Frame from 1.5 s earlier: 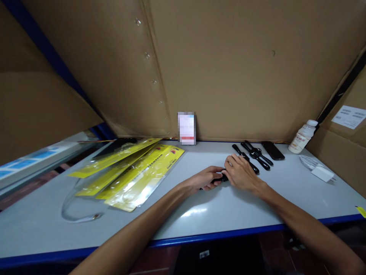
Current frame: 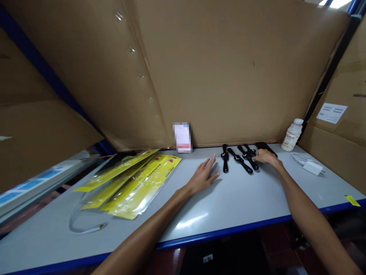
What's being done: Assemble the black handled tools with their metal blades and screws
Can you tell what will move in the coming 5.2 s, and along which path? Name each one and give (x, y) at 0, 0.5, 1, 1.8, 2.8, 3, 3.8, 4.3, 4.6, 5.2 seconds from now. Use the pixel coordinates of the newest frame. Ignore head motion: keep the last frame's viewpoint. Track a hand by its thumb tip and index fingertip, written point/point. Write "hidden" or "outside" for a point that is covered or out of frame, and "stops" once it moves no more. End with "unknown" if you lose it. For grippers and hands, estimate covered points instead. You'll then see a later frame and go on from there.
black handled tool: (252, 153) (233, 146) (226, 171) (217, 165) (219, 167) stops
left hand: (217, 174)/(216, 156) (204, 159)/(201, 144) (222, 170)/(217, 183) (216, 169)/(216, 174) (217, 171)/(220, 172) (218, 170)/(220, 174) (219, 169)/(217, 176) stops
right hand: (254, 159)/(257, 159) (241, 151)/(246, 154) (233, 169)/(239, 169) (223, 159)/(226, 166) (220, 168)/(224, 172) (222, 168)/(224, 170) (225, 168)/(217, 169) (225, 168)/(217, 170) (227, 166)/(219, 165) (226, 166)/(217, 165)

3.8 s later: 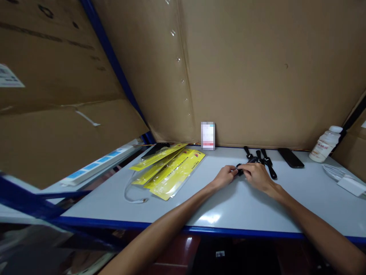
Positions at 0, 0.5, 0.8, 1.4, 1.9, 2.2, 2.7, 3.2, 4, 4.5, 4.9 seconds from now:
black handled tool: (240, 170) (240, 169) (241, 169) (241, 169) (241, 170) (240, 169) (240, 168) (240, 170) (238, 167) (232, 162) (229, 165)
left hand: (240, 170)/(237, 176) (240, 170)/(236, 176) (241, 170)/(237, 176) (240, 170)/(236, 176) (240, 171)/(236, 176) (239, 170)/(236, 176) (237, 170)/(236, 177) (239, 174)/(239, 177) (234, 168)/(234, 173) (227, 161)/(228, 166) (226, 163)/(223, 167)
right hand: (246, 170)/(237, 169) (246, 171)/(237, 171) (248, 168)/(240, 166) (247, 169)/(238, 166) (247, 168)/(238, 167) (249, 169)/(240, 169) (248, 170)/(238, 171) (245, 171)/(242, 168) (249, 173)/(246, 174) (246, 170)/(247, 172) (250, 161)/(253, 171)

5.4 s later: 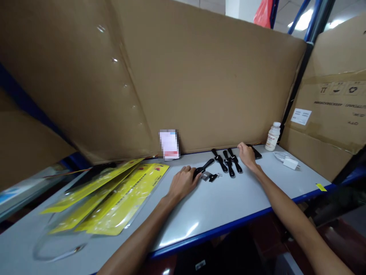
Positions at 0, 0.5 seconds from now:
left hand: (198, 173)/(195, 173) (187, 172)/(190, 152)
right hand: (239, 147)/(237, 148) (280, 153)/(280, 145)

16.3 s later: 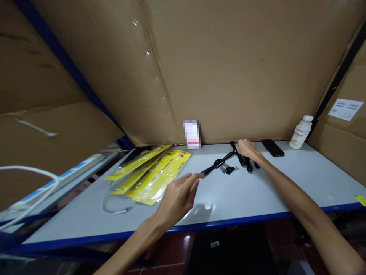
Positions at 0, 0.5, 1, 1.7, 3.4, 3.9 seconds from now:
black handled tool: (238, 154) (240, 153) (229, 144) (200, 146) (223, 153) (223, 153)
black handled tool: (218, 163) (218, 163) (218, 163) (218, 163) (226, 161) (224, 165)
left hand: (198, 181)/(205, 178) (208, 152)/(211, 146) (221, 153)/(223, 154) (203, 145)/(202, 155) (222, 164)/(221, 175) (223, 166)/(218, 175)
right hand: (238, 148)/(240, 148) (233, 147)/(234, 147) (228, 127)/(234, 133) (230, 157)/(224, 158) (229, 161)/(223, 160) (229, 164)/(220, 163)

